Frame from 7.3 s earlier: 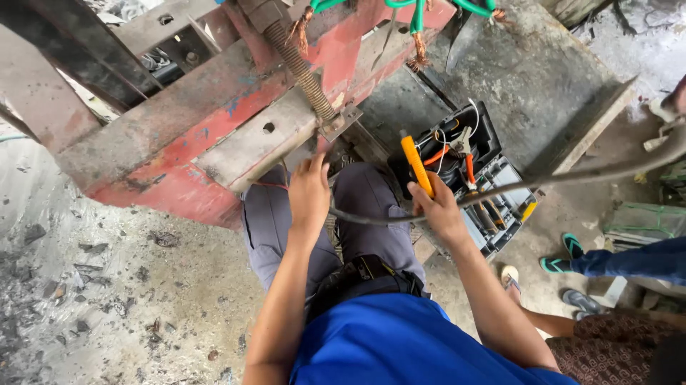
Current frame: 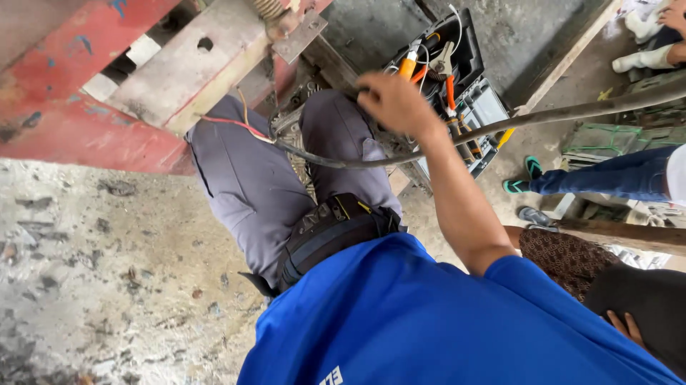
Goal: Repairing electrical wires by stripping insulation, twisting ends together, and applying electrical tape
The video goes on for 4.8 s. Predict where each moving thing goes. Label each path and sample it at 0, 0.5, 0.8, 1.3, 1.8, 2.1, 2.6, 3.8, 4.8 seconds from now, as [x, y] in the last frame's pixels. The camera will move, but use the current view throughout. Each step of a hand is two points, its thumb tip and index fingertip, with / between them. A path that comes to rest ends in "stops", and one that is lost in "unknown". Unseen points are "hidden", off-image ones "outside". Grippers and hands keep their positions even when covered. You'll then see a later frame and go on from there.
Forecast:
thick black three-core cable: [407, 157] [407, 157] [407, 157] [393, 162] [409, 160] [409, 160] [396, 144] [373, 155] [379, 163]
yellow and black utility knife: [407, 66] [407, 66] [407, 66] [407, 66] [411, 76] [437, 77] [482, 42] [418, 108] [398, 126]
right hand: [363, 92]/[358, 82] [389, 45]/[361, 41] [370, 34]/[369, 9] [328, 107]/[323, 93] [405, 76]/[421, 82] [442, 56]/[446, 54] [483, 60]/[460, 5] [422, 127]/[411, 94] [387, 147]/[389, 94]

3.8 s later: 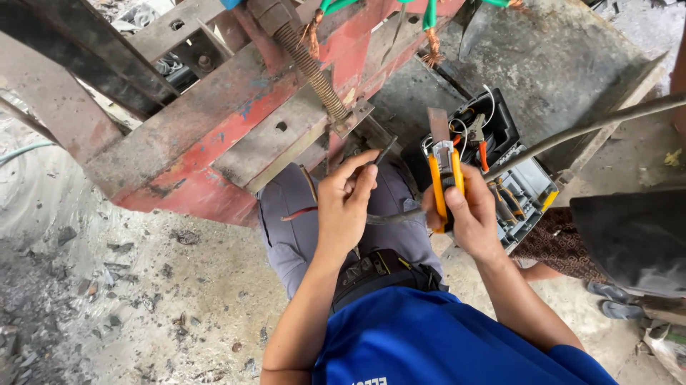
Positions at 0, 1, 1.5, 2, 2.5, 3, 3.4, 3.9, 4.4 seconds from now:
thick black three-core cable: [409, 215] [416, 222] [412, 213] [416, 204] [397, 229] [396, 217] [410, 225] [414, 229] [403, 225]
yellow and black utility knife: [446, 176] [428, 192] [417, 179] [434, 160] [403, 196] [407, 188] [415, 185] [414, 191] [403, 200]
left hand: [371, 169]/[377, 153] [395, 185]/[405, 180] [398, 190]/[395, 190] [355, 194]/[359, 184] [366, 200]/[372, 196] [374, 195]/[381, 186] [383, 195]/[391, 184] [379, 202]/[387, 195] [373, 203]/[381, 193]
right hand: [450, 192]/[440, 165] [419, 208]/[421, 165] [410, 196]/[412, 156] [432, 180]/[435, 147] [389, 206]/[390, 173] [396, 200]/[395, 165] [403, 200]/[403, 163] [400, 206]/[401, 170] [399, 207]/[393, 193]

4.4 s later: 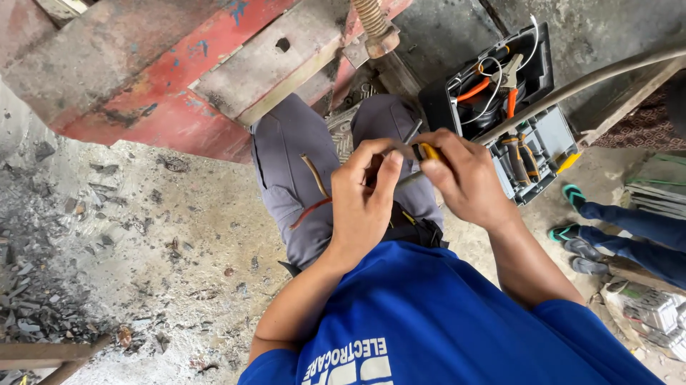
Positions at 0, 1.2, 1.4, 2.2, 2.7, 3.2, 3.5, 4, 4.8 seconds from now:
thick black three-core cable: [413, 176] [468, 114] [468, 114] [494, 108] [428, 167] [497, 130] [494, 134] [415, 189] [436, 191]
yellow and black utility knife: [429, 153] [428, 163] [427, 160] [438, 149] [548, 53] [443, 146] [441, 140] [439, 162] [514, 120]
left hand: [393, 154]/[404, 143] [383, 156]/[388, 163] [384, 157]/[386, 172] [391, 155]/[397, 159] [346, 185]/[350, 177] [382, 167]/[393, 157] [398, 168]/[410, 157] [397, 168]/[410, 155] [399, 177]/[408, 171]
right hand: [423, 162]/[415, 143] [405, 171]/[410, 134] [402, 168]/[408, 131] [410, 164]/[420, 123] [511, 77]/[492, 81] [423, 147]/[406, 135] [416, 131]/[404, 145] [422, 183]/[419, 137] [493, 130]/[486, 111]

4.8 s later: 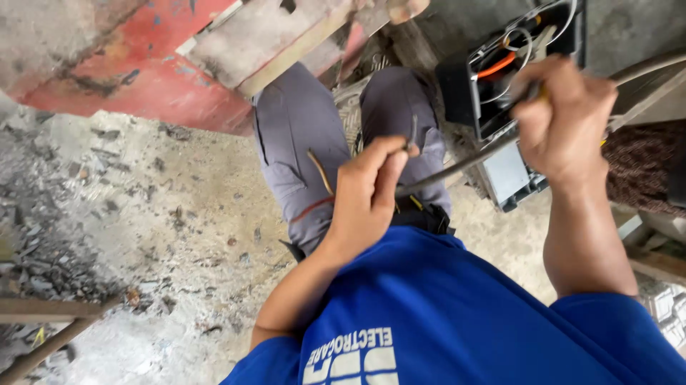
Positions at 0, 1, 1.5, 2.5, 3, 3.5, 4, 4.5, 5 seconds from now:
thick black three-core cable: [445, 173] [530, 100] [546, 86] [529, 106] [509, 76] [449, 178] [521, 84] [418, 168] [535, 92]
yellow and black utility knife: [538, 93] [439, 143] [450, 129] [440, 137] [437, 132] [435, 137] [433, 143] [442, 132] [439, 122]
left hand: [405, 157]/[415, 150] [394, 149]/[413, 135] [397, 144]/[418, 134] [383, 134]/[398, 118] [392, 139]/[407, 119] [377, 156]/[388, 142] [391, 149]/[404, 133] [398, 144]/[414, 130] [391, 128]/[405, 123]
right hand: [514, 105]/[505, 82] [410, 167]/[427, 126] [416, 158]/[440, 112] [410, 160]/[427, 122] [405, 156]/[431, 111] [598, 20]/outside [405, 169]/[431, 129] [418, 161]/[440, 107] [410, 145]/[423, 111]

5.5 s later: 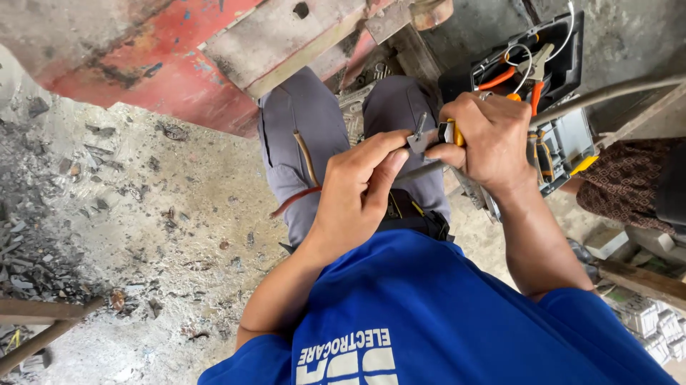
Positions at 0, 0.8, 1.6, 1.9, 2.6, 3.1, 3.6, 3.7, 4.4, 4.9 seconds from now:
thick black three-core cable: [427, 169] [534, 116] [462, 201] [513, 167] [454, 160] [423, 181] [529, 93] [555, 92] [425, 181] [550, 100]
yellow and black utility knife: [454, 134] [443, 149] [466, 93] [433, 150] [512, 45] [451, 148] [458, 145] [460, 138] [451, 143] [456, 143]
left hand: [400, 151]/[419, 140] [405, 157]/[420, 138] [378, 142]/[395, 130] [390, 144]/[406, 136] [406, 161]/[414, 164] [409, 150]/[422, 138] [414, 150]/[427, 136] [411, 148]/[428, 135] [410, 145]/[424, 131] [409, 145]/[424, 129]
right hand: [427, 158]/[443, 116] [413, 166]/[434, 129] [468, 99]/[465, 98] [407, 172]/[421, 132] [483, 75]/[492, 73] [417, 167]/[450, 132] [425, 169]/[452, 124] [426, 164]/[454, 117] [422, 161]/[446, 127] [424, 164]/[449, 125]

